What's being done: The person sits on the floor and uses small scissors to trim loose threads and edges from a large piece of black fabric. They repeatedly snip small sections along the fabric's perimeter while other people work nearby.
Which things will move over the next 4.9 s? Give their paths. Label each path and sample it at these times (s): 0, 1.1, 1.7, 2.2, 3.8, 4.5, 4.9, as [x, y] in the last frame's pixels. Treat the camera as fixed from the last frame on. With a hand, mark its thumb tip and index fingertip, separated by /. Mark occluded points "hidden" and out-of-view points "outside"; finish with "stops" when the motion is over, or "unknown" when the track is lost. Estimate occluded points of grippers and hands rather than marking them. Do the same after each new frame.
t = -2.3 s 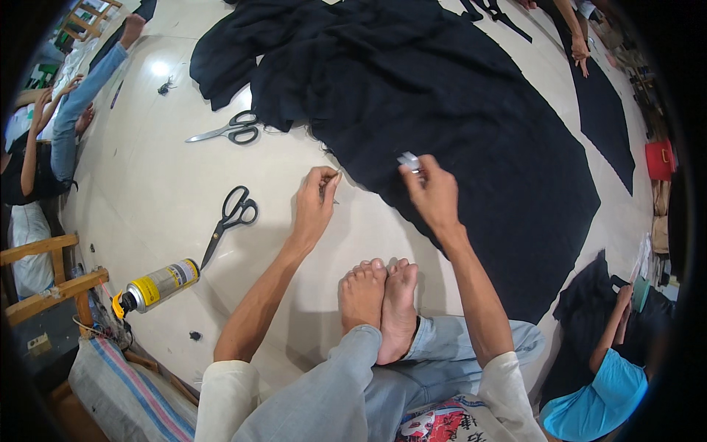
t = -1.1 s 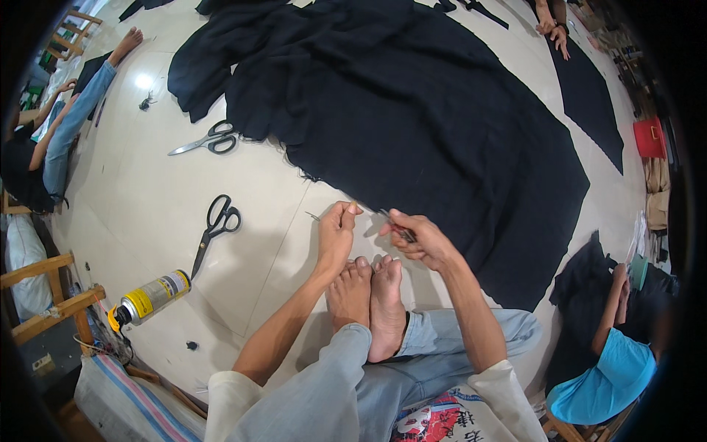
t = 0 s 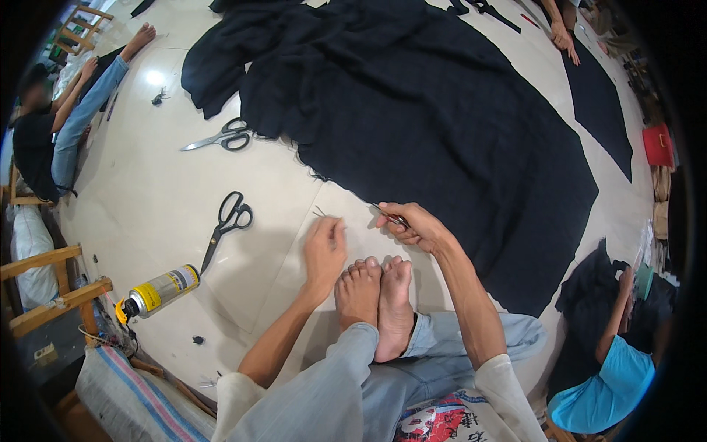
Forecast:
small red-handled thread snips: [390, 215] [400, 175] [400, 179] [390, 187] [360, 188] [355, 196] [391, 163]
left hand: [340, 225]/[337, 225] [331, 182]/[328, 164] [256, 301]/[238, 287] [342, 194]/[337, 193] [335, 193]/[332, 193] [333, 199]/[331, 200] [347, 204]/[338, 196]
right hand: [382, 203]/[381, 225] [394, 174]/[392, 188] [393, 178]/[394, 189] [380, 187]/[388, 194] [354, 194]/[365, 189] [352, 201]/[366, 197] [383, 156]/[385, 171]

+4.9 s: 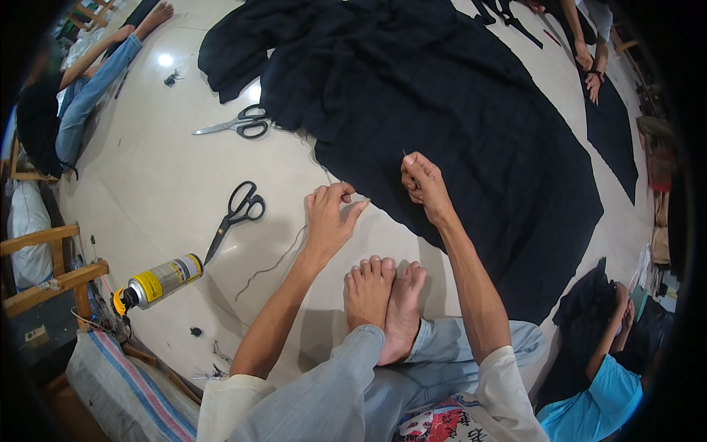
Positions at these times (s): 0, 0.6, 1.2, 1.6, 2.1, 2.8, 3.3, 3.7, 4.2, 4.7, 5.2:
small red-handled thread snips: [410, 166] [401, 191] [387, 213] [366, 199] [367, 191] [342, 190] [369, 168] [378, 188] [360, 172] [375, 187] [373, 185]
tangle of black thread: hidden hidden hidden hidden [332, 195] [325, 202] [308, 206] hidden hidden hidden hidden
left hand: [361, 203]/[352, 194] [362, 214]/[357, 210] [354, 208]/[349, 206] [346, 195]/[343, 198] [328, 183]/[320, 180] [326, 197]/[324, 195] [301, 206]/[298, 202] [322, 191]/[305, 169] [320, 178]/[313, 180] [332, 198]/[318, 199] [336, 195]/[324, 199]
right hand: [403, 158]/[403, 173] [397, 195]/[404, 198] [386, 221]/[393, 216] [366, 207]/[375, 202] [363, 196]/[373, 195] [344, 196]/[350, 186] [363, 176]/[375, 178] [366, 191]/[377, 190] [349, 175]/[358, 182] [364, 189]/[374, 197] [361, 189]/[370, 193]

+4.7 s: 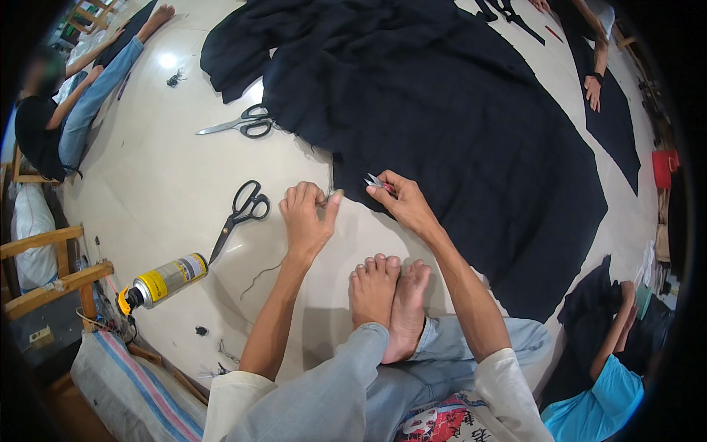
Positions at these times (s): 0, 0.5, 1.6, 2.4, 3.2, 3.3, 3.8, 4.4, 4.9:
small red-handled thread snips: [380, 185] [378, 183] [380, 174] [361, 227] [365, 229] [369, 226] [374, 218] [451, 209] [471, 238]
tangle of black thread: hidden hidden [344, 227] [337, 227] [298, 229] [270, 230] [265, 224] stops
left hand: [337, 196]/[323, 197] [341, 193]/[329, 197] [330, 216]/[329, 219] [327, 220]/[333, 218] [287, 230]/[288, 228] [274, 230]/[270, 221] [339, 208]/[333, 203] [368, 200]/[372, 181] [407, 236]/[403, 216]
right hand: [368, 187]/[379, 195] [366, 187]/[375, 191] [371, 177]/[378, 188] [347, 214]/[349, 235] [351, 219]/[353, 241] [356, 216]/[358, 237] [371, 210]/[370, 226] [451, 201]/[445, 212] [470, 225]/[459, 230]

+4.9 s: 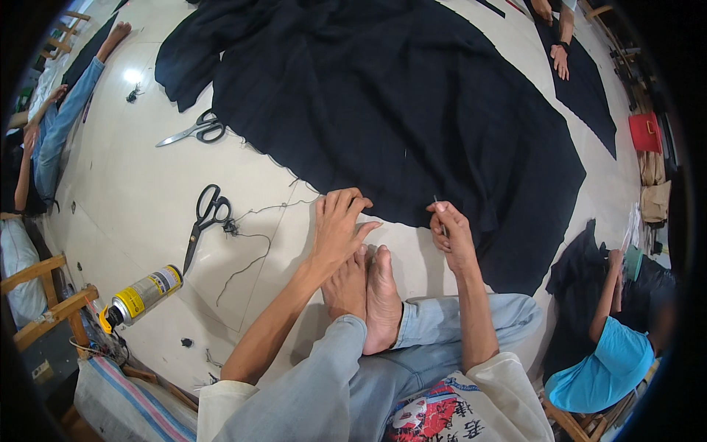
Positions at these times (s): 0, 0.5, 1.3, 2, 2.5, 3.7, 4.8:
small red-handled thread snips: [441, 217] [393, 207] [372, 173] [385, 180] [376, 231] [361, 232] [359, 202]
left hand: [373, 222]/[366, 202] [370, 214]/[366, 209] [348, 216]/[342, 204] [338, 220]/[335, 214] [342, 224]/[336, 202] [330, 229]/[328, 228] [309, 206]/[301, 197]
right hand: [438, 204]/[428, 210] [390, 205]/[389, 211] [372, 170]/[368, 183] [380, 169]/[372, 183] [364, 213]/[361, 237] [345, 217]/[347, 239] [351, 187]/[345, 208]

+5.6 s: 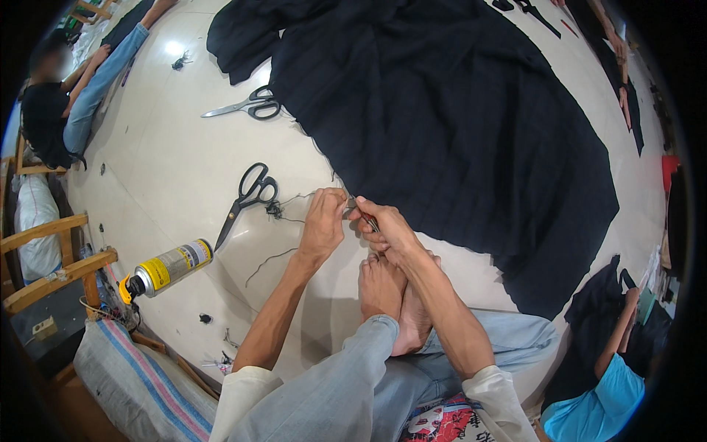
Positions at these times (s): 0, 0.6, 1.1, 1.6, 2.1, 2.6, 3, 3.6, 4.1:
small red-handled thread snips: [368, 218] [367, 218] [382, 212] [394, 169] [418, 191] [401, 174] [394, 184] [391, 179] [393, 178]
left hand: [340, 204]/[342, 202] [337, 208]/[339, 204] [307, 198]/[300, 189] [346, 174]/[343, 167] [343, 195]/[342, 194] [375, 186]/[370, 169] [365, 175]/[365, 171] stops
right hand: [361, 196]/[353, 218] [357, 197]/[351, 218] [375, 192]/[368, 215] [392, 145]/[379, 163] [424, 170]/[407, 188] [398, 172]/[392, 186] [387, 185]/[398, 189] [386, 178]/[396, 184] [387, 177]/[397, 183]

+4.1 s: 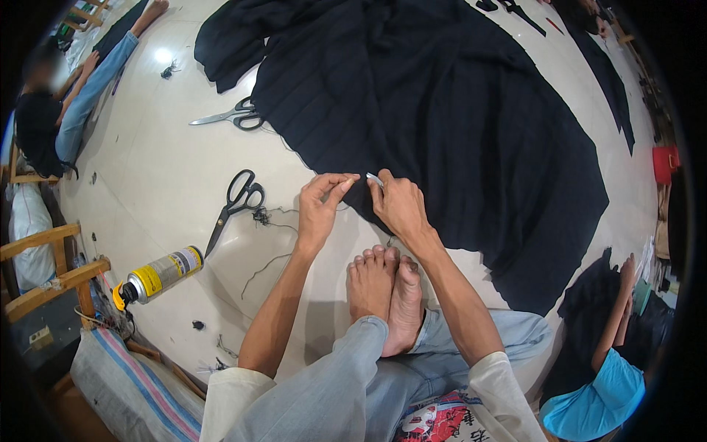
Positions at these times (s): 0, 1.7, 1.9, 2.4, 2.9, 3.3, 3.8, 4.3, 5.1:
small red-handled thread snips: [377, 181] [346, 212] [345, 213] [347, 210] [360, 211] [343, 210] [339, 210] [422, 203] [414, 199]
left hand: [348, 182]/[351, 181] [334, 212]/[331, 214] [334, 212]/[331, 212] [331, 207]/[328, 211] [309, 220]/[306, 219] [317, 219]/[314, 220] [316, 225]/[316, 226] [304, 223]/[293, 206] [391, 243]/[380, 239]
right hand: [371, 181]/[381, 186] [347, 221]/[358, 215] [347, 221]/[359, 215] [346, 213]/[359, 213] [356, 212]/[370, 211] [342, 216]/[355, 211] [339, 216]/[354, 211] [415, 187]/[417, 208] [412, 180]/[408, 198]

